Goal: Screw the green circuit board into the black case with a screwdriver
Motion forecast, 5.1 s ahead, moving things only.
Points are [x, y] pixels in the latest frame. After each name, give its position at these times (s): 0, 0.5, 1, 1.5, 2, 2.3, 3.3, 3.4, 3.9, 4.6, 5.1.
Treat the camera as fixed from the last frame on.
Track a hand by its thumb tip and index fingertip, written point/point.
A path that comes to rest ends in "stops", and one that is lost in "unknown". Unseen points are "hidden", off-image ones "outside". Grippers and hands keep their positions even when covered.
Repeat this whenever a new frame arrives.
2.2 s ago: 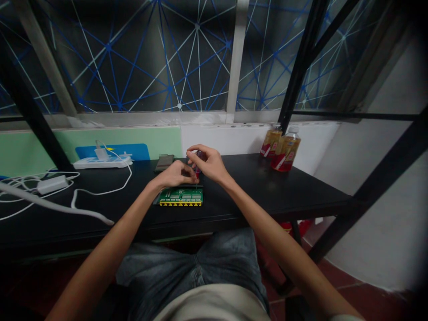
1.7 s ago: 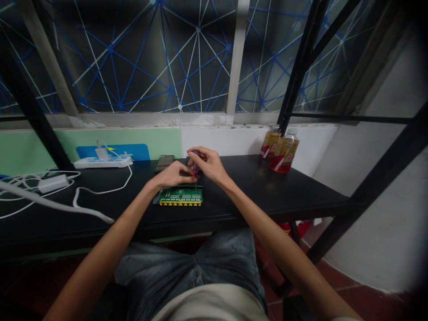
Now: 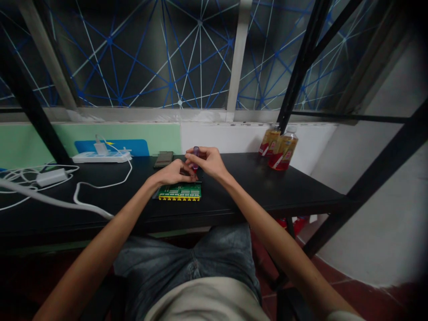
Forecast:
right hand: [186, 157]/[185, 156] [186, 156]/[188, 165] [186, 156]/[189, 163] [187, 157]/[188, 160] [185, 161]/[185, 156] [186, 161]/[185, 159] [185, 163]/[184, 157] [185, 163]/[184, 159] [185, 158]/[188, 164] stops

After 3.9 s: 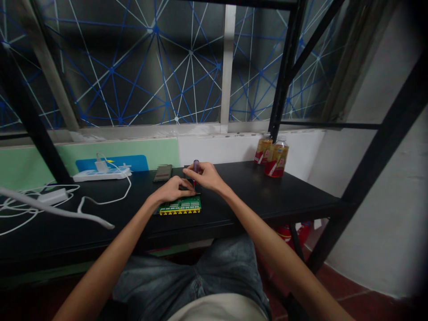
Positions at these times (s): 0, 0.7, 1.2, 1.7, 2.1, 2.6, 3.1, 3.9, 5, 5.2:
purple and red screwdriver: [195, 174] [193, 173] [193, 175] [196, 174] [196, 174] [196, 174] [198, 173] [215, 167] [230, 166] [236, 166]
left hand: [195, 195]/[196, 197] [195, 194]/[195, 196] [196, 195]/[195, 196] [196, 194]/[195, 195] [196, 196]/[195, 197] [194, 197]/[196, 199] [195, 197]/[196, 199] [196, 194]/[196, 197] [208, 186]/[208, 187] [213, 186]/[213, 187]
right hand: [184, 172]/[187, 177] [183, 174]/[185, 176] [183, 174]/[186, 177] [184, 172]/[186, 174] [186, 170]/[188, 172] [186, 170]/[188, 173] [187, 169]/[189, 171] [206, 161]/[208, 166] [222, 161]/[225, 167] [228, 160]/[230, 167]

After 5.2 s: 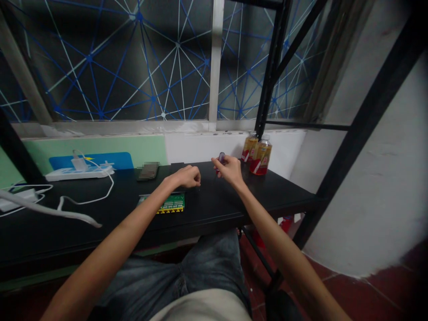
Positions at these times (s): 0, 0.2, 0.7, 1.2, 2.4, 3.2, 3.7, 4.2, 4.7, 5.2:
purple and red screwdriver: [220, 165] [218, 165] [169, 176] [166, 182] [162, 184] stops
left hand: [198, 185]/[198, 186] [197, 184]/[198, 185] [158, 211]/[162, 198] [158, 216]/[163, 202] stops
right hand: [212, 159]/[215, 166] [210, 158]/[213, 165] [161, 166]/[168, 179] [156, 174]/[162, 187] [155, 180]/[161, 179] [150, 184]/[158, 183] [150, 187]/[156, 184] [159, 190]/[161, 187] [153, 187]/[159, 182] [154, 190]/[161, 185]

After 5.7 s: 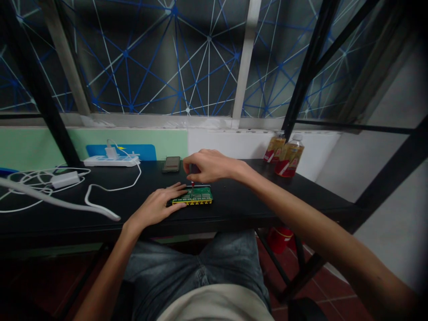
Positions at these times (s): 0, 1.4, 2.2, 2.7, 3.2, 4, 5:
purple and red screwdriver: [193, 175] [193, 175] [198, 176] [196, 176] [194, 176] [204, 176] [238, 185]
left hand: [186, 206]/[190, 192] [186, 205]/[190, 191] [185, 205]/[190, 192] [186, 205]/[190, 192] [185, 205]/[190, 192] [185, 205]/[189, 191] [193, 193]/[193, 195]
right hand: [188, 179]/[190, 175] [192, 180]/[189, 171] [194, 180]/[196, 173] [191, 181]/[192, 174] [191, 179]/[188, 172] [203, 184]/[198, 175] [238, 187]/[240, 183]

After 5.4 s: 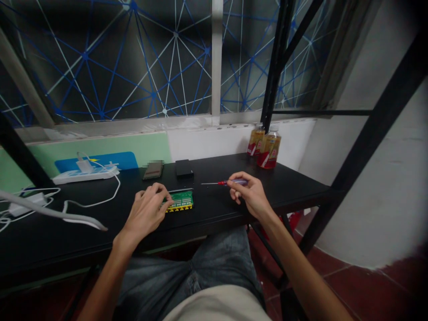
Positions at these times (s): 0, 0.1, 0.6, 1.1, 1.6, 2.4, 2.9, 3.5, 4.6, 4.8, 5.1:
purple and red screwdriver: [227, 183] [228, 182] [226, 184] [225, 186] [224, 187] [239, 176] [190, 157] [156, 178] stops
left hand: [171, 201]/[170, 202] [171, 200]/[170, 201] [168, 199]/[168, 202] [170, 202]/[170, 205] [171, 199]/[170, 202] [206, 182]/[207, 185] [154, 195]/[158, 185] [158, 217]/[159, 203] stops
right hand: [228, 182]/[231, 181] [228, 181]/[231, 181] [227, 183]/[230, 183] [227, 183]/[229, 185] [226, 184]/[228, 185] [242, 171]/[245, 174] [183, 154]/[192, 157] [147, 173]/[158, 176] stops

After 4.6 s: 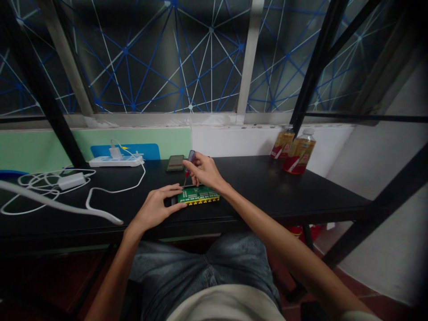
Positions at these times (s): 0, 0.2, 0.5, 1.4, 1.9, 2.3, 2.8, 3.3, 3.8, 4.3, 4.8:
purple and red screwdriver: [189, 169] [189, 168] [187, 169] [181, 172] stops
right hand: [183, 162]/[187, 166] [183, 162]/[188, 166] [181, 164]/[186, 168] [174, 167]/[178, 166] [174, 168]/[177, 166] [175, 171]/[180, 169] [180, 171]/[179, 168] [177, 172]/[180, 168] [175, 170]/[179, 167] [174, 169]/[179, 167] [176, 172]/[179, 166]

